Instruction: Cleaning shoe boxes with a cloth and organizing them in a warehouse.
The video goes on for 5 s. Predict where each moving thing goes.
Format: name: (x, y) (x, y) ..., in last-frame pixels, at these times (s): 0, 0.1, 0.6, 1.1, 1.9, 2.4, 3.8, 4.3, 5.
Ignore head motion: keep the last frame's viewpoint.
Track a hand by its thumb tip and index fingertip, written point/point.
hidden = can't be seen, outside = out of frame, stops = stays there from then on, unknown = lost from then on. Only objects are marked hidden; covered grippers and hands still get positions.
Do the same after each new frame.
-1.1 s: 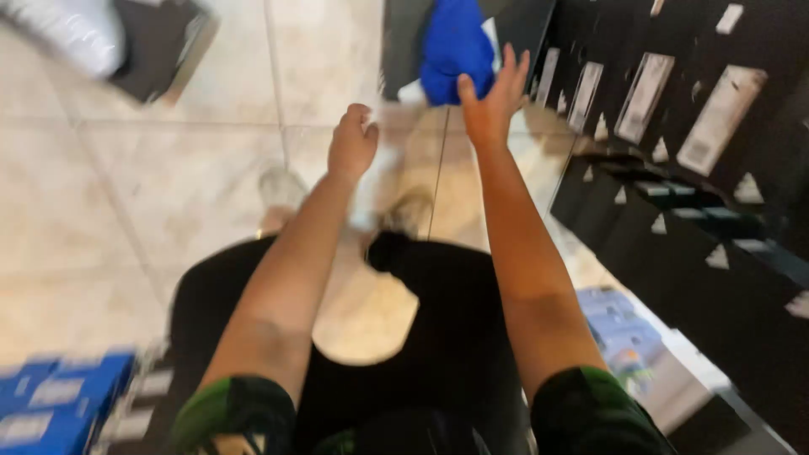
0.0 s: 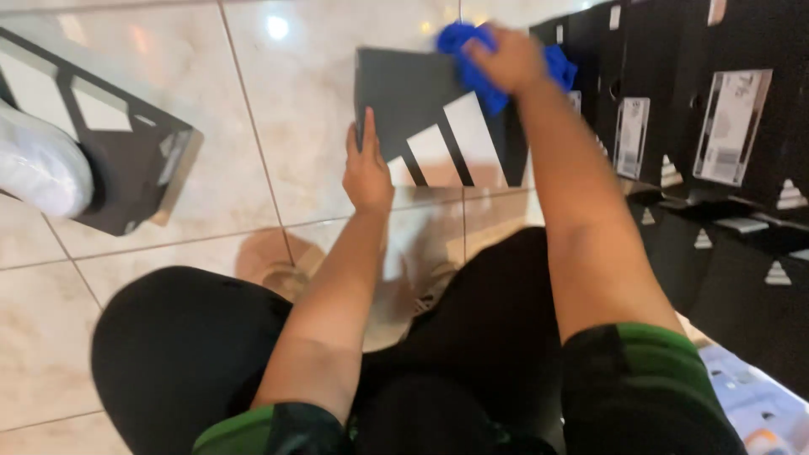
black Adidas shoe box: (442, 123) (442, 123) (442, 123) (442, 123) (442, 123) (442, 123) (425, 108) (425, 110) (392, 164)
blue cleaning cloth: (493, 63) (495, 67) (522, 84) (476, 208) (453, 133) (381, 67) hidden (462, 43) (207, 225)
left hand: (373, 145)/(367, 117) (373, 144)/(366, 115) (364, 151)/(358, 120) (368, 146)/(363, 116) (422, 141)/(418, 103) (345, 52)/(355, 54) unknown
right hand: (461, 52)/(471, 42) (478, 39)/(489, 37) (502, 91)/(530, 62) (503, 184)/(488, 189) (517, 120)/(499, 93) (467, 141)/(495, 88) (520, 88)/(553, 48) (507, 94)/(536, 53) (487, 165)/(485, 140)

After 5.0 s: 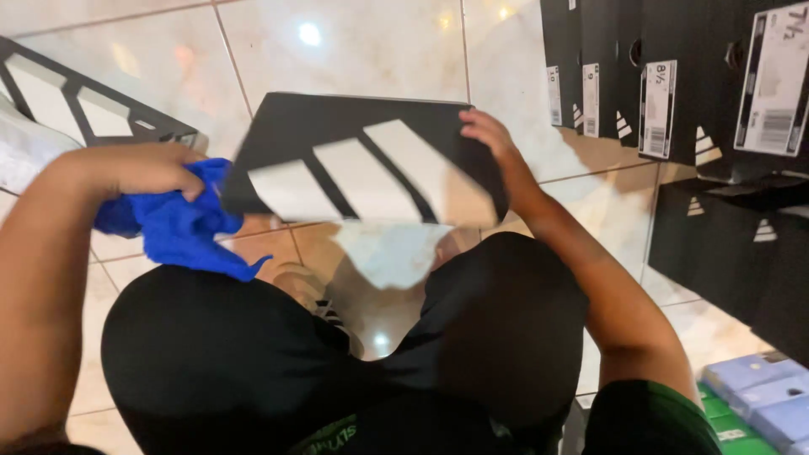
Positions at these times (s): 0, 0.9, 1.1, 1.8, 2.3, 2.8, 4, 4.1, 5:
black Adidas shoe box: (369, 162) (353, 169) (338, 173) (360, 139) (192, 404) outside outside outside outside
blue cleaning cloth: (183, 225) (277, 257) (277, 241) (189, 177) outside outside outside outside outside
left hand: (197, 196)/(210, 197) (287, 213)/(282, 205) (283, 200)/(266, 179) (252, 205)/(231, 105) outside outside outside outside outside
right hand: (471, 159)/(467, 134) (404, 153)/(421, 122) (383, 177)/(398, 143) (422, 208)/(437, 154) outside/(377, 356) outside outside outside outside

